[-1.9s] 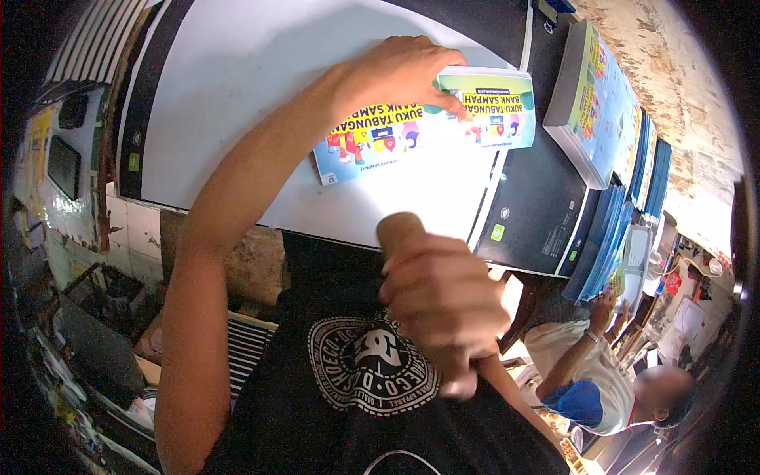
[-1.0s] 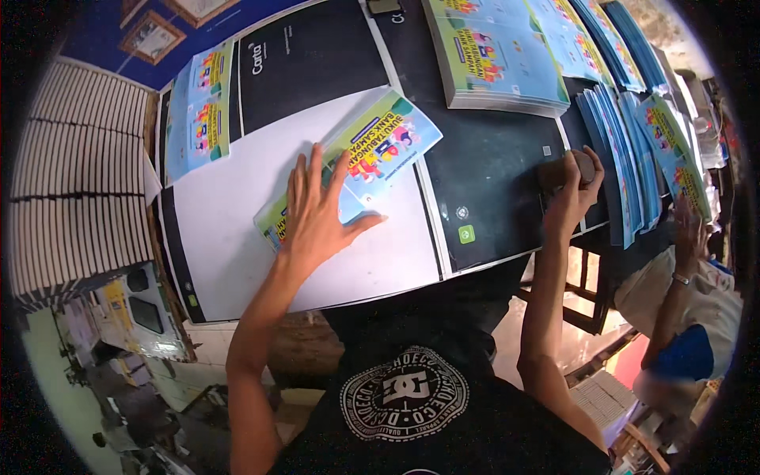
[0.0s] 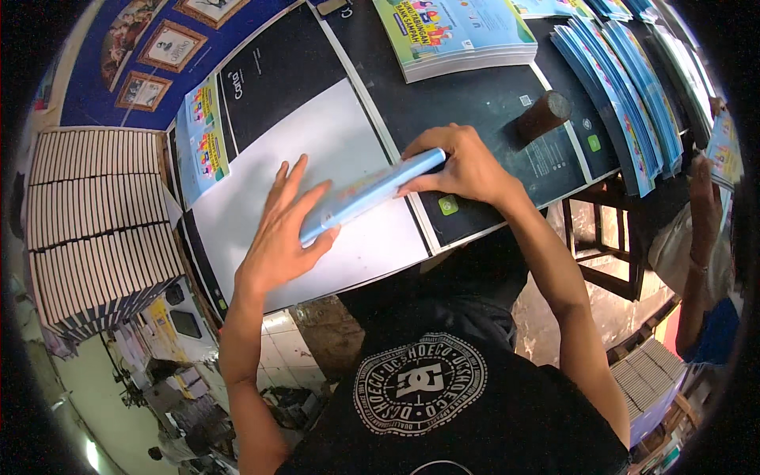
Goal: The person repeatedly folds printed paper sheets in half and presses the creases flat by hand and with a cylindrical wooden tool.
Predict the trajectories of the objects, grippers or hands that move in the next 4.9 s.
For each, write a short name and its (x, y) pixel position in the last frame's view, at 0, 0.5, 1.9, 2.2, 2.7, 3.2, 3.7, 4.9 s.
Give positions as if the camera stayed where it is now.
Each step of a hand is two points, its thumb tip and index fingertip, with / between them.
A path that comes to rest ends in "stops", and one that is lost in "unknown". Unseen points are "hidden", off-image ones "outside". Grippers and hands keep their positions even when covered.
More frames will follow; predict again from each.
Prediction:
bunch of printed booklet cover sheets: (368, 196) (344, 193) (358, 184) (361, 187) (355, 187) (346, 186) (359, 183) (351, 179)
left hand: (329, 233)/(322, 185) (323, 207)/(314, 193) (341, 168)/(332, 148) (281, 187)/(263, 156) (210, 247)/(196, 205) (183, 256)/(173, 199) (340, 171)/(321, 148) (238, 230)/(216, 189)
right hand: (403, 195)/(408, 157) (395, 182)/(409, 157) (369, 203)/(363, 127) (361, 170)/(364, 123) (364, 168)/(370, 128) (374, 153)/(373, 117) (297, 294)/(263, 187) (367, 163)/(370, 125)

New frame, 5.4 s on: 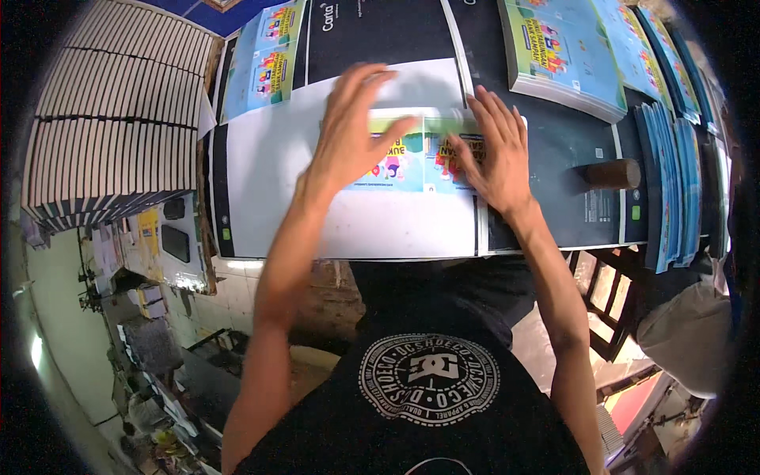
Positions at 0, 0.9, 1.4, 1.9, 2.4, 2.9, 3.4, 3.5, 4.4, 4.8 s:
bunch of printed booklet cover sheets: (424, 151) (444, 238) (453, 234) (438, 200) (407, 168) (415, 172) (418, 170) (408, 168) (425, 179) (452, 153)
left hand: (394, 107)/(374, 75) (411, 292)/(443, 273) (418, 294)/(463, 268) (382, 228)/(399, 214) (305, 152)/(282, 133) (468, 94)/(449, 55) (413, 154)/(361, 122) (349, 148)/(313, 142) (311, 173)/(330, 149) (338, 154)/(375, 154)
right hand: (459, 141)/(473, 101) (451, 305)/(454, 280) (471, 294)/(473, 276) (451, 235)/(424, 205) (444, 181)/(466, 188) (456, 179)/(472, 177) (461, 181)/(472, 177) (460, 184)/(462, 182) (521, 194)/(513, 162) (544, 225)/(524, 185)

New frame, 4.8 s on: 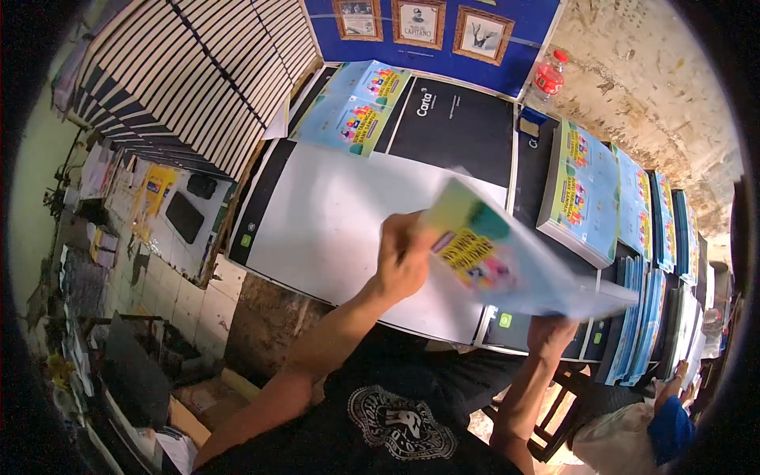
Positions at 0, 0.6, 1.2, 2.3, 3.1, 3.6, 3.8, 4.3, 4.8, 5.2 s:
bunch of printed booklet cover sheets: (517, 264) (480, 288) (412, 147) (363, 47) (361, 105) (348, 106) (360, 100) stops
left hand: (453, 235)/(463, 244) (415, 223)/(434, 222) (321, 108)/(343, 121) (262, 49)/(261, 39) (334, 121)/(342, 127) (346, 129)/(331, 133) (417, 132)/(413, 137) (444, 150)/(440, 148) (451, 157)/(446, 154) (436, 162)/(429, 153)
right hand: (552, 322)/(541, 296) (512, 305)/(507, 302) (454, 168)/(446, 163) (655, 54)/(616, 19) (477, 246)/(475, 240) (486, 246)/(484, 239) (537, 223)/(558, 209) (573, 216)/(583, 208) (580, 216)/(590, 215) (565, 228)/(572, 219)

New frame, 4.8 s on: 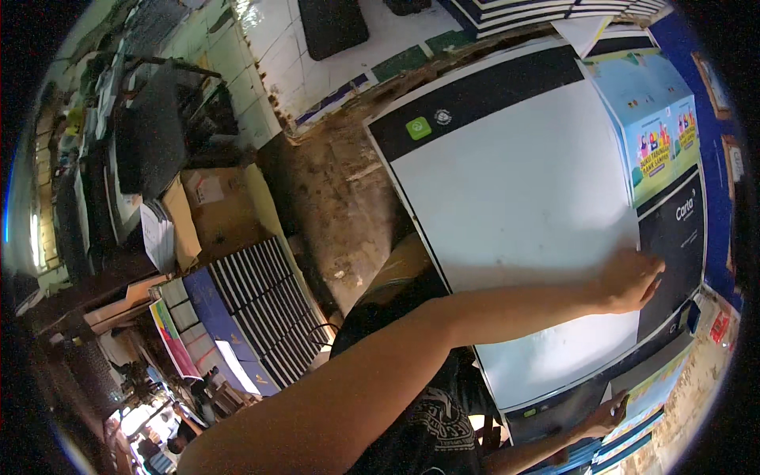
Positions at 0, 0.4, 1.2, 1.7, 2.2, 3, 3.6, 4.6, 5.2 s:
bunch of printed booklet cover sheets: (653, 386) (653, 386) (646, 395) (645, 394) (647, 395) hidden (594, 401) (546, 387) (546, 390)
left hand: (654, 286)/(655, 276) (645, 269)/(650, 254) (649, 275)/(653, 261) (650, 276)/(654, 262) (649, 273)/(652, 259) (666, 323)/(678, 296) (585, 306)/(593, 272) (518, 310)/(535, 295) (519, 312)/(528, 297)

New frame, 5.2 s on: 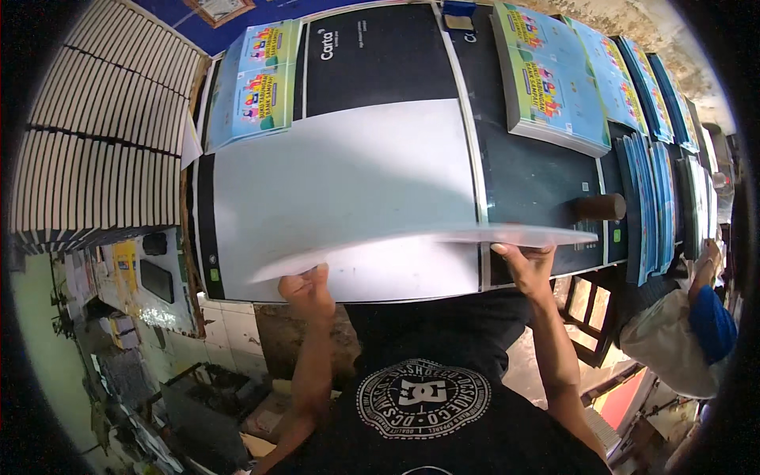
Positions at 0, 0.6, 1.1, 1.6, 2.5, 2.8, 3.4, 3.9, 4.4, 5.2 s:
bunch of printed booklet cover sheets: (422, 247) (409, 257) (412, 263) (417, 266) (418, 272) (421, 271) (421, 268) (417, 264) (423, 245) (413, 226)
left hand: (319, 265)/(313, 254) (335, 264)/(322, 262) (334, 342)/(317, 310) (328, 342)/(307, 309) (338, 293)/(334, 280) (340, 292)/(335, 280) (339, 291)/(335, 280) (344, 289)/(333, 279) (356, 276)/(342, 263) (352, 262)/(318, 237)
right hand: (495, 244)/(495, 235) (493, 307)/(493, 298) (482, 334)/(505, 295) (514, 317)/(526, 290) (508, 277)/(504, 254) (509, 275)/(508, 254) (508, 271)/(508, 241) (506, 262)/(513, 222) (490, 250)/(512, 199) (359, 225)/(375, 169)

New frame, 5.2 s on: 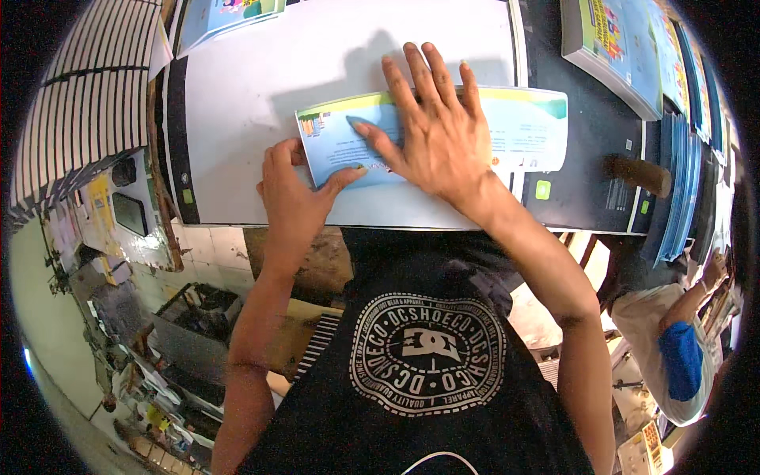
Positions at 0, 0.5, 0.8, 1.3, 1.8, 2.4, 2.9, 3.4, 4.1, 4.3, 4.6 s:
bunch of printed booklet cover sheets: (433, 137) (436, 137) (440, 133) (441, 134) (444, 126) (440, 133) (449, 123) (459, 125) (457, 130) (453, 128) (447, 123)
left hand: (351, 174)/(310, 143) (103, 328)/(66, 217) (301, 106)/(302, 69) (421, 103)/(386, 63) (437, 104)/(420, 80) (419, 94)/(415, 75) (454, 90)/(439, 49) (453, 94)/(448, 73) (443, 92)/(435, 75) stops
right hand: (366, 129)/(393, 61) (369, 128)/(396, 66) (368, 123)/(389, 64) (444, 76)/(438, 49) (399, 287)/(379, 125) (445, 108)/(451, 65) (453, 107)/(459, 66) (427, 346)/(479, 269) (458, 115)/(475, 78) (455, 113)/(470, 74) (453, 112)/(466, 73)

